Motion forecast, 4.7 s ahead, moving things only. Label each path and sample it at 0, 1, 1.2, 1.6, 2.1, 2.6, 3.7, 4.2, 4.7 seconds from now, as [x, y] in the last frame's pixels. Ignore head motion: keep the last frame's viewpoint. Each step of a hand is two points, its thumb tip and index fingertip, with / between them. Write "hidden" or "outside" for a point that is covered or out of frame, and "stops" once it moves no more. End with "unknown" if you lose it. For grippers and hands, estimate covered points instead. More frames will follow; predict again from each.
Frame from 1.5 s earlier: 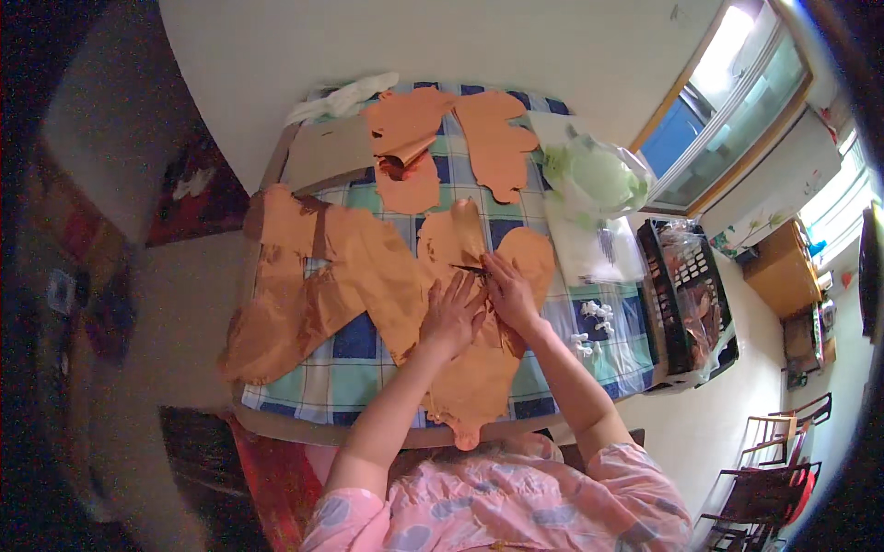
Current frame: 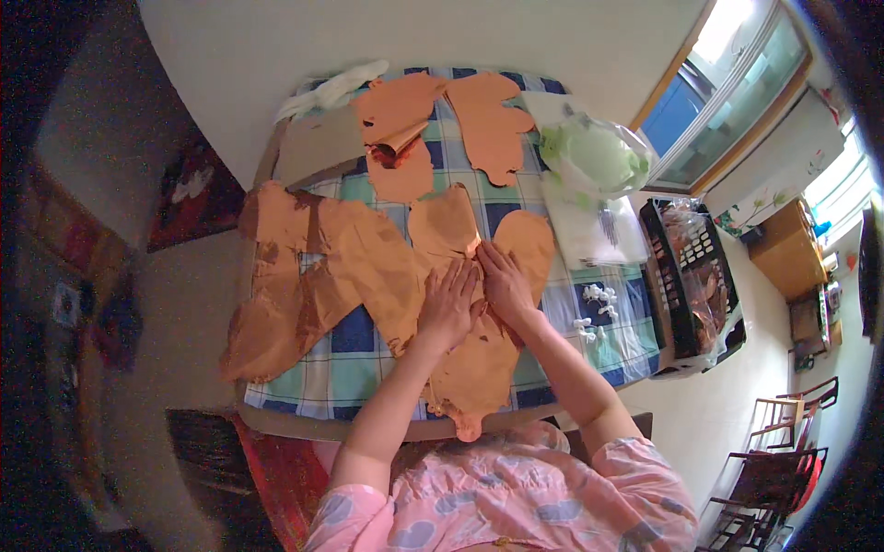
rose-gold crown-shaped foil balloon: [467, 315] [464, 304] [465, 306] [466, 307] [461, 308] [459, 306] [457, 308] [452, 306] [449, 308]
left hand: [481, 302]/[474, 268] [464, 227]/[459, 201] [474, 265]/[472, 234] [477, 276]/[470, 245] [478, 285]/[471, 255] [482, 276]/[469, 245] [477, 296]/[474, 267] [479, 296]/[475, 266] [467, 290]/[465, 261]
right hand: [485, 280]/[482, 250] [482, 281]/[477, 254] [483, 278]/[480, 252] [528, 275]/[538, 250] [480, 286]/[480, 255] [492, 291]/[480, 260] [492, 300]/[482, 276] [510, 380]/[509, 370] [781, 419]/[777, 419]

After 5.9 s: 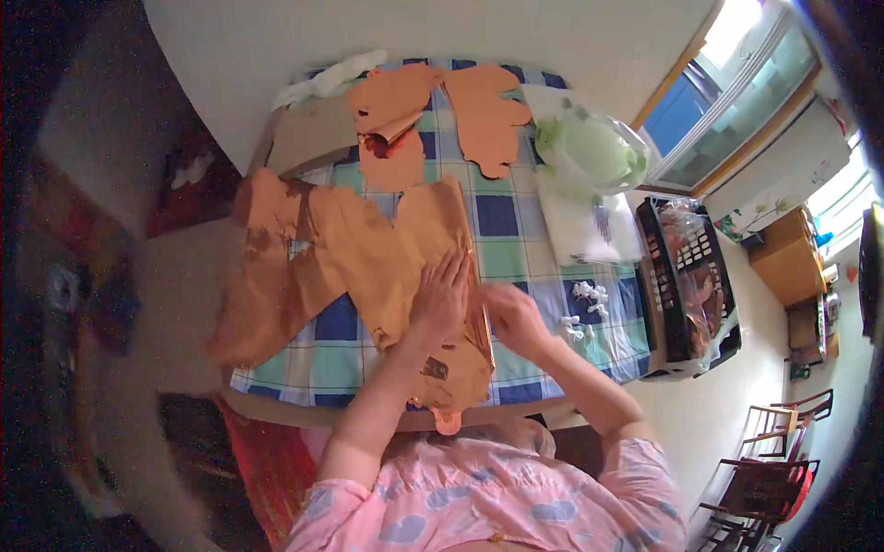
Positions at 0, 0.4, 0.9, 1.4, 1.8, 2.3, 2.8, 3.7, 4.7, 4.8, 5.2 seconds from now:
left hand: [466, 288]/[464, 260] [464, 286]/[461, 258] [459, 265]/[456, 239] [458, 259]/[457, 234] [461, 262]/[460, 238] [398, 240]/[392, 227] [443, 238]/[436, 231] [387, 256]/[392, 251] [436, 271]/[426, 243] [431, 271]/[422, 243] [417, 332]/[419, 310]
right hand: [492, 317]/[476, 300] [448, 243]/[444, 228] [472, 246]/[469, 223] [464, 218]/[460, 202] [460, 225]/[458, 201] [443, 256]/[444, 233] [442, 256]/[441, 228] [449, 257]/[446, 232] [460, 242]/[467, 214] [443, 256]/[447, 227] [440, 258]/[444, 231]

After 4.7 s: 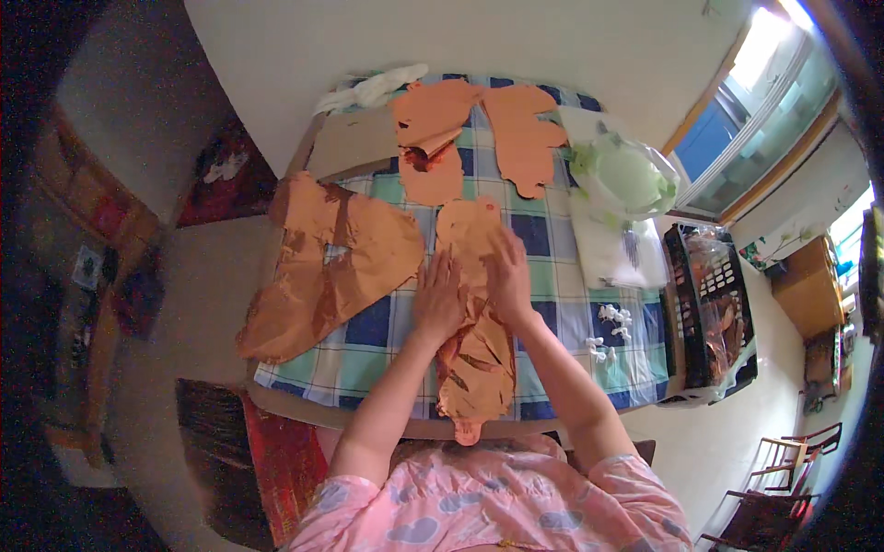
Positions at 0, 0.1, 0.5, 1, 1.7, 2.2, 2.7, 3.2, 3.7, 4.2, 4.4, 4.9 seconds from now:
left hand: [463, 286]/[455, 258] [458, 285]/[451, 258] [441, 344]/[445, 322] [433, 408]/[444, 393] [453, 279]/[443, 253] [452, 362]/[442, 320] [443, 389]/[435, 343] [460, 285]/[457, 255] stops
right hand: [488, 258]/[496, 232] [471, 271]/[476, 243] [467, 273]/[472, 247] [465, 272]/[472, 248] [466, 273]/[473, 243] [465, 275]/[471, 246] [464, 272]/[472, 243] [466, 276]/[472, 246] [466, 272]/[470, 245] [477, 229]/[483, 203] [476, 232]/[479, 204] [502, 405]/[480, 385]

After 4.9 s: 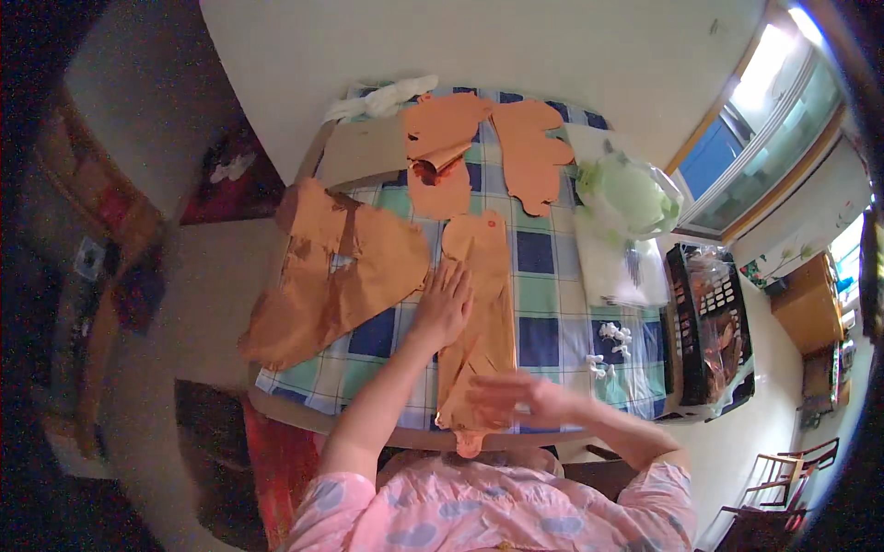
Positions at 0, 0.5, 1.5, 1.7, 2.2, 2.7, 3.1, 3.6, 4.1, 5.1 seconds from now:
rose-gold crown-shaped foil balloon: [477, 323] [477, 315] [472, 304] [474, 304] [473, 282] stops
brown cardboard sheet: [363, 149] [363, 149] [359, 143] [366, 141] [475, 332] [482, 348] [482, 345] [481, 347] [476, 347] hidden
left hand: [469, 296]/[466, 270] [470, 295]/[467, 266] [358, 166]/[359, 154] [356, 169]/[356, 162] [466, 377]/[475, 346] [473, 363]/[475, 337] stops
right hand: [503, 416]/[483, 395] [506, 452]/[491, 448] [485, 284]/[482, 256] [488, 282]/[485, 255] [521, 318]/[532, 282] [509, 349]/[511, 317] [507, 347]/[510, 316] [508, 348]/[511, 319] [500, 267]/[514, 260] [495, 251]/[494, 214]

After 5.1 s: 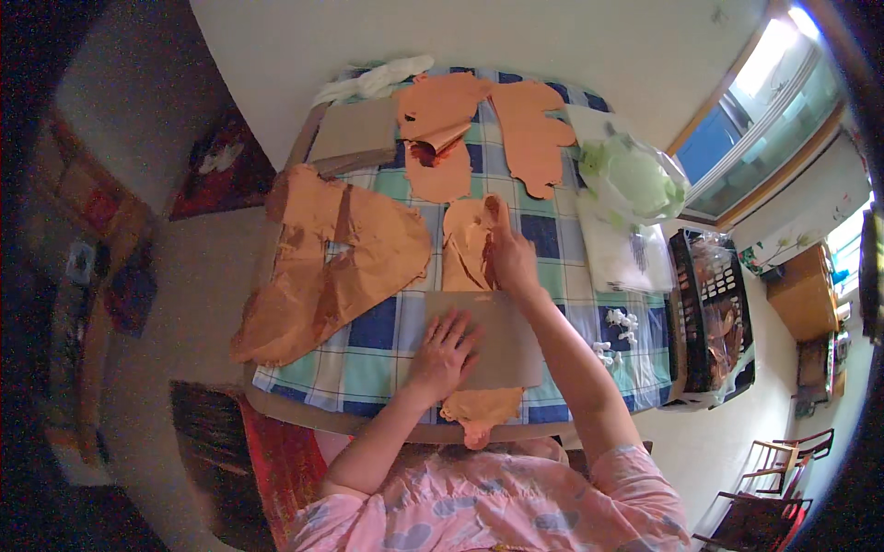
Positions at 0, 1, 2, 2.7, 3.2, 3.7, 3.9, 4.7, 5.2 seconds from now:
rose-gold crown-shaped foil balloon: [475, 276] [478, 273] [473, 262] [479, 258] [478, 272] [467, 285] [481, 348] [488, 352] [494, 354]
brown cardboard sheet: hidden [482, 340] [484, 336] [486, 340] [485, 337] [484, 337] [439, 319] stops
right hand: [496, 239]/[495, 200] [494, 224]/[501, 204] [490, 237]/[509, 221] [503, 240]/[513, 244] [498, 246]/[505, 242] [522, 290]/[521, 279] [530, 334]/[522, 325] [526, 371]/[514, 358] [515, 308]/[501, 284]

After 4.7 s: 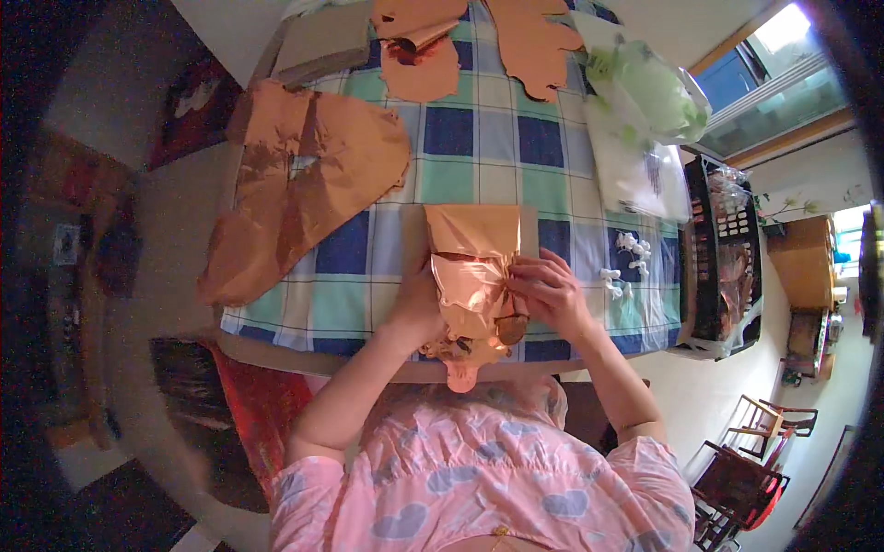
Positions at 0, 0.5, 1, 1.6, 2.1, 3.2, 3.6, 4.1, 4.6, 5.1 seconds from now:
rose-gold crown-shaped foil balloon: [474, 280] [476, 279] [470, 278] [471, 281] [477, 277] [497, 218] [498, 218] [493, 221] stops
brown cardboard sheet: [414, 241] [416, 240] [416, 255] [416, 255] [528, 265] [518, 342] [493, 345] stops
left hand: [478, 292]/[465, 245] [473, 294]/[478, 259] [416, 246]/[427, 227] [469, 255]/[457, 210] [466, 253]/[457, 207] [482, 197]/[468, 157] [484, 195]/[469, 153] [486, 196]/[469, 152] [482, 272]/[488, 244] [480, 273]/[489, 244]
right hand: [523, 297]/[509, 282] [511, 223]/[495, 195] [492, 249]/[488, 217] [491, 273]/[487, 235] [540, 248]/[547, 237] [574, 298]/[578, 297] [546, 227]/[556, 229] [531, 235]/[533, 224] [534, 235]/[531, 226] [540, 241]/[540, 234]

